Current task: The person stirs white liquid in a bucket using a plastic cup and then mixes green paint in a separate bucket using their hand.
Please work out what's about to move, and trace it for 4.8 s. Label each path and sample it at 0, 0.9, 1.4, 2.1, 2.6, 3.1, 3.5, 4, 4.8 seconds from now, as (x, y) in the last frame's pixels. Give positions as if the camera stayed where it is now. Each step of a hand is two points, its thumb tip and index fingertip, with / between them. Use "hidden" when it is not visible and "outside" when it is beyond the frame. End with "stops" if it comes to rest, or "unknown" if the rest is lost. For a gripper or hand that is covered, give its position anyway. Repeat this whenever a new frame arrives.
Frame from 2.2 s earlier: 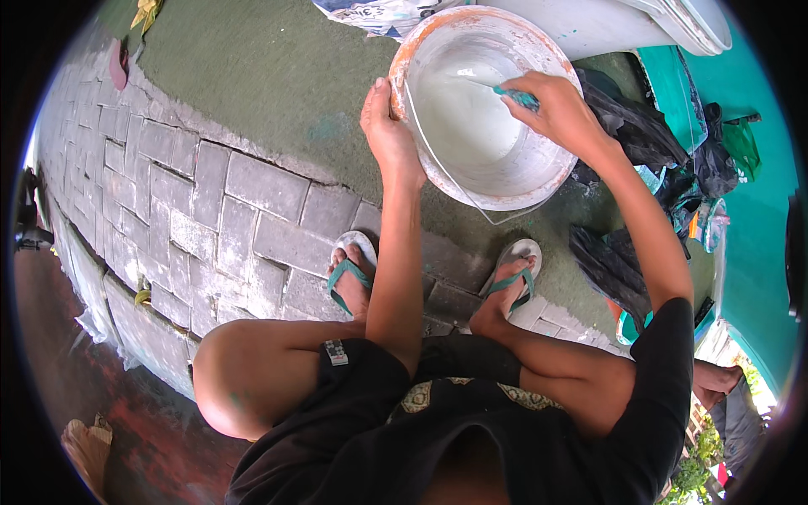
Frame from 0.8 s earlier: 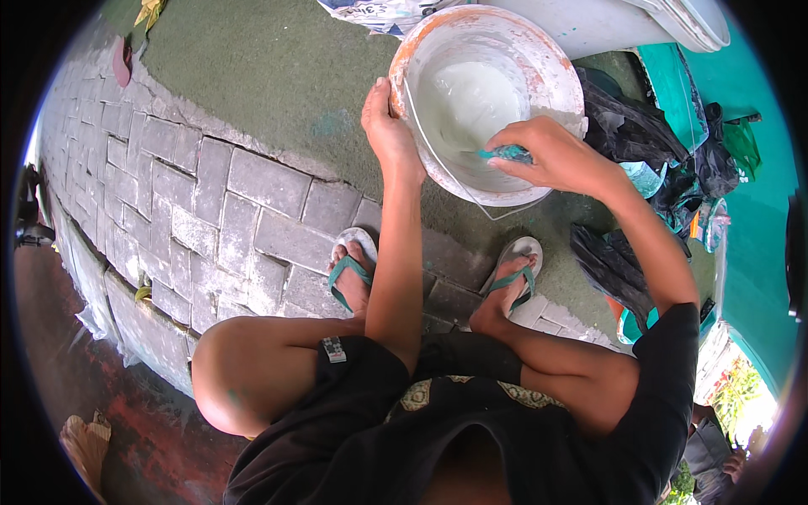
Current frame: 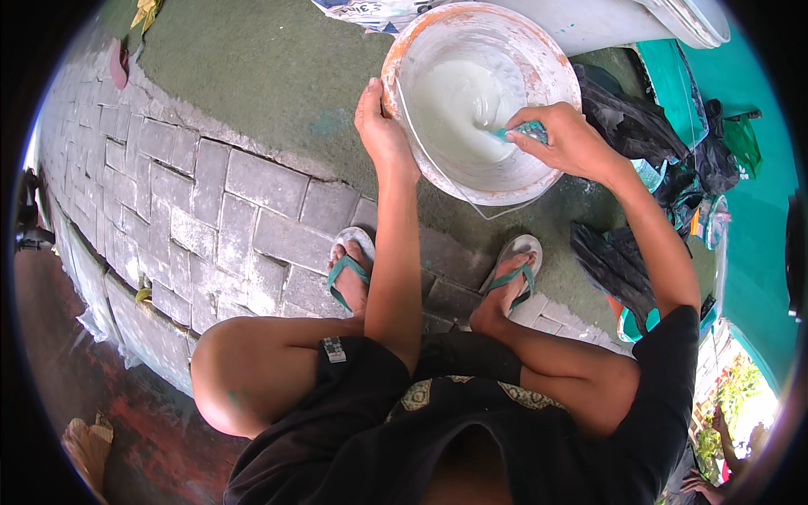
teal-handled putty knife: (506, 134) (491, 91) (503, 153) (501, 77) (474, 121) (512, 126) (483, 83) (485, 139) (494, 125)
right hand: (514, 135)/(517, 126) (493, 104)/(488, 84) (521, 162)/(506, 144) (515, 85)/(507, 70) (487, 127)/(482, 114) (521, 133)/(518, 120) (494, 97)/(488, 80) (495, 146)/(490, 131) (506, 135)/(498, 119)

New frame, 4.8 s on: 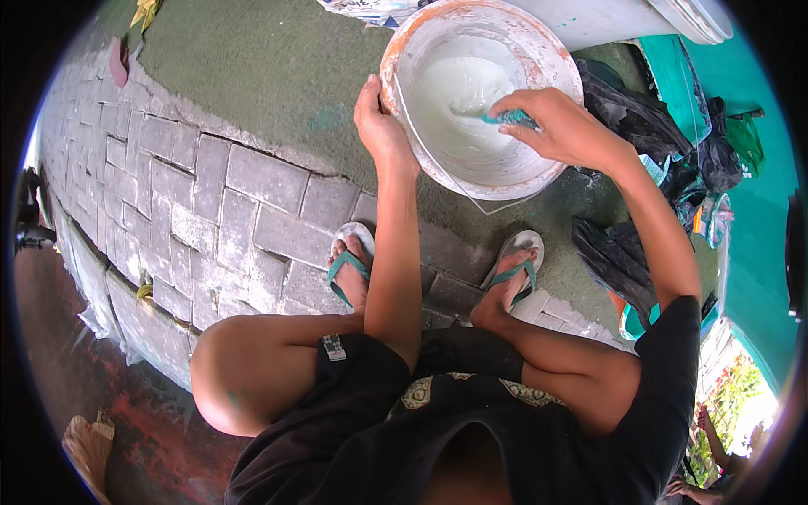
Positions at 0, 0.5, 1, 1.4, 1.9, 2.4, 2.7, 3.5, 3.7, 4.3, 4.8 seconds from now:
teal-handled putty knife: (495, 119) (477, 90) (506, 127) (468, 79) (477, 118) (485, 135) (499, 83) (499, 122) (466, 99) (475, 97) (472, 129)
right hand: (507, 129)/(499, 113) (493, 102)/(484, 86) (516, 136)/(510, 120) (481, 95)/(476, 78) (490, 126)/(483, 110) (496, 138)/(490, 121) (504, 98)/(501, 83) (504, 125)/(503, 113) (478, 105)/(475, 93) (484, 103)/(482, 92) (479, 135)/(478, 122)

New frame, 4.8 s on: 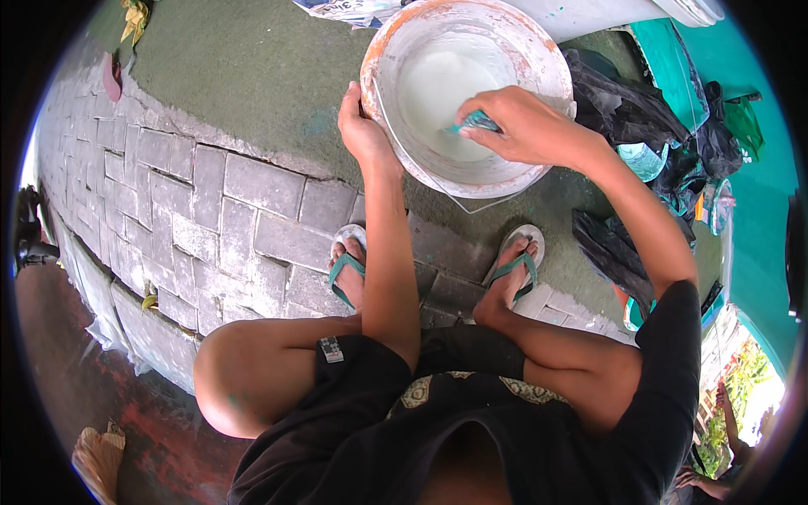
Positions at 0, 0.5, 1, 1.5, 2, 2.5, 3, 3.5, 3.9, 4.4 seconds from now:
teal-handled putty knife: (463, 126) (484, 123) (494, 87) (478, 66) (472, 137) (486, 82) (468, 127) (465, 71) (443, 85) (467, 111)
left hand: (350, 87)/(375, 73) (351, 87)/(376, 74) (350, 87)/(373, 74) (351, 87)/(375, 73) (349, 87)/(374, 70) (346, 87)/(373, 71) (327, 95)/(349, 76) (225, 105)/(216, 97) unknown
right hand: (471, 132)/(470, 118) (489, 130)/(489, 115) (494, 100)/(492, 84) (486, 81)/(481, 62) (496, 155)/(478, 136) (491, 98)/(484, 80) (468, 142)/(475, 130) (478, 97)/(475, 92) (460, 108)/(462, 99) (475, 127)/(470, 112)

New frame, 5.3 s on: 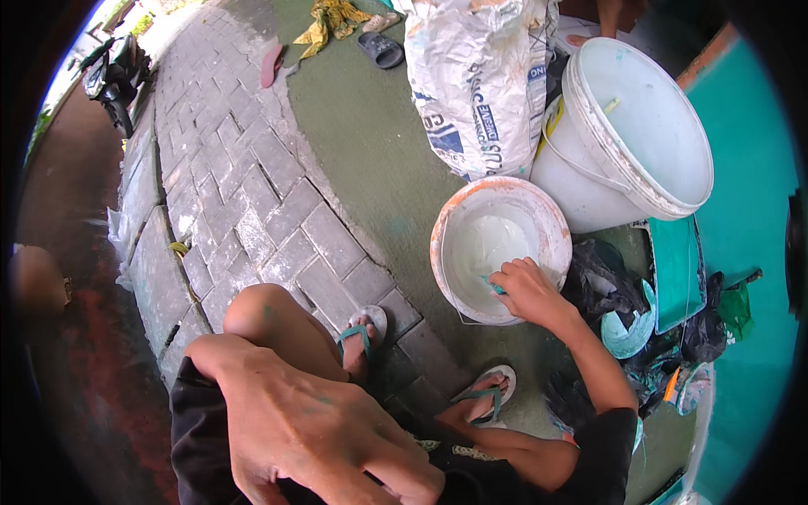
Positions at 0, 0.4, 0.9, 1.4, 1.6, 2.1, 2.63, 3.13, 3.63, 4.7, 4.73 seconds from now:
teal-handled putty knife: (494, 287) (488, 272) (519, 259) (510, 233) (525, 213) (533, 201) (525, 217) (488, 266) (511, 245) (524, 272) (524, 272)
left hand: outside outside outside outside/(367, 502) (400, 478)/(386, 459) (405, 474)/(398, 450) (399, 466)/(420, 444) (414, 403)/(427, 390) (403, 375)/(412, 365) (424, 281)/(451, 258) (419, 298)/(447, 272)
right hand: (499, 294)/(498, 285) (496, 282)/(493, 270) (518, 268)/(521, 258) (514, 242)/(516, 231) (531, 220)/(532, 208) (540, 208)/(539, 194) (530, 223)/(535, 213) (493, 269)/(498, 261) (517, 250)/(521, 242) (590, 309)/(599, 298) (600, 323)/(608, 315)

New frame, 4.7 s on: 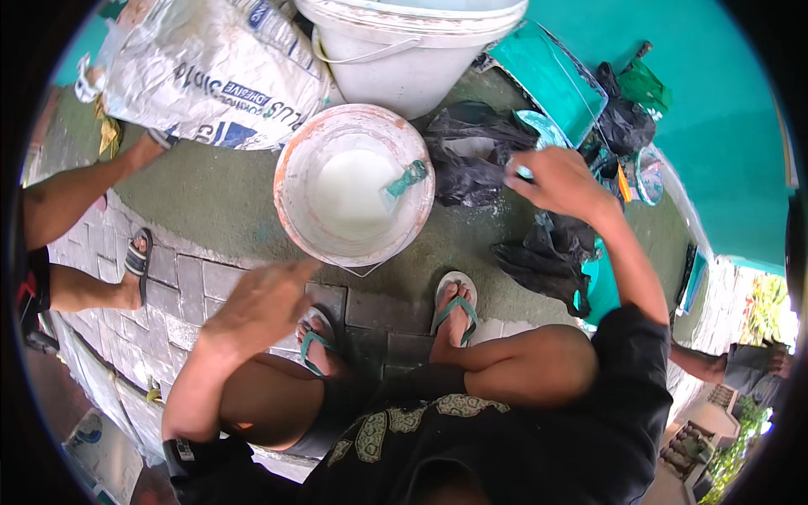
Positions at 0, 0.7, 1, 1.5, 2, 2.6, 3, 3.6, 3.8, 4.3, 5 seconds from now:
small orange-stained white bucket: (353, 186) (362, 184) (364, 186) (234, 206) (218, 195) (212, 204) stops
white adhesive sack: (212, 73) (212, 73) (212, 73) (212, 73) (212, 73) (212, 73) (242, 33) (236, 45) (237, 91) stops
orange-handled paint roller frame: (621, 172) (621, 172) (621, 172) (621, 172) (621, 172) (621, 172) (621, 172) (621, 172) (621, 172) (621, 172) (601, 133)
left hand: (311, 280)/(321, 239) (304, 192)/(292, 196) (296, 192)/(311, 199) (186, 184)/(190, 175) (173, 163)/(183, 162) (100, 80)/(100, 58) (187, 108)/(178, 88) (148, 204)/(111, 159) (208, 317)/(173, 276) (278, 252)/(285, 214) (386, 301)/(384, 277)
right hand: (514, 185)/(518, 171) (441, 149)/(443, 124) (423, 143)/(436, 136) (288, 204)/(301, 188) (260, 198)/(273, 178) (201, 126)/(175, 97) (309, 39)/(268, 38) (321, 95)/(265, 49) (386, 203)/(356, 147) (637, 196)/(640, 183) (600, 123)/(601, 136)

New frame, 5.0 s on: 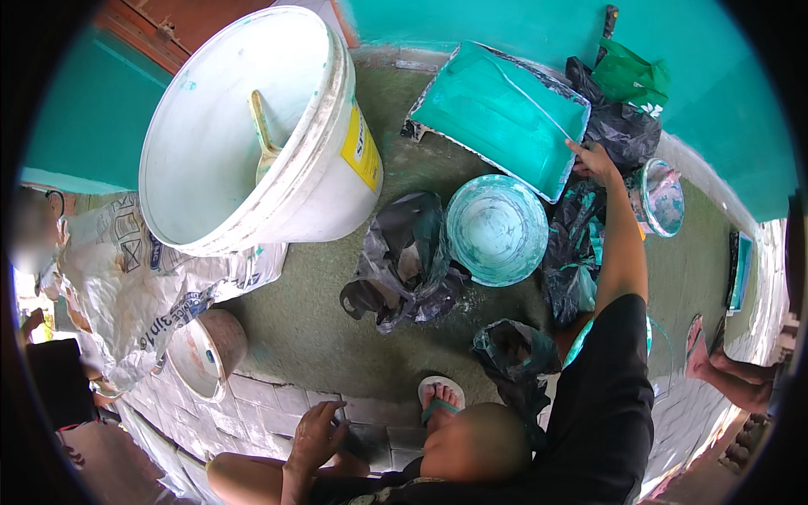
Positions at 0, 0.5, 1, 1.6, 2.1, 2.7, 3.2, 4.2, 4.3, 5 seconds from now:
teal paint tray: (501, 116) (506, 111) (520, 135) (478, 166) stops
orange-handled paint roller frame: (574, 145) (628, 180) (612, 248) (580, 273) stops
paint-stained black plastic bag: (515, 364) (515, 364) (515, 364) (512, 370) (426, 391) (267, 353) (276, 340) (285, 359) (281, 362) (302, 346)
black plastic bag of powder: (404, 261) (404, 261) (404, 261) (404, 261) (404, 261) (404, 261) (390, 278) (293, 310) (282, 319) (260, 314)
left hand: (345, 425)/(340, 405) (326, 428)/(317, 403) (281, 389)/(259, 369) (427, 339)/(405, 308) (371, 374)/(358, 336) (263, 385)/(258, 379) (241, 374)/(248, 377) (226, 390)/(236, 391) (225, 389)/(233, 390) (276, 367)/(252, 354)
right hand: (567, 136)/(577, 147) (579, 120)/(574, 132) (582, 178)/(576, 180) (532, 382)/(517, 345) (466, 412)/(447, 418) (261, 360)/(233, 332) (420, 302)/(414, 245) (294, 301)/(281, 284) (293, 315)/(269, 292) (273, 346)/(279, 335)

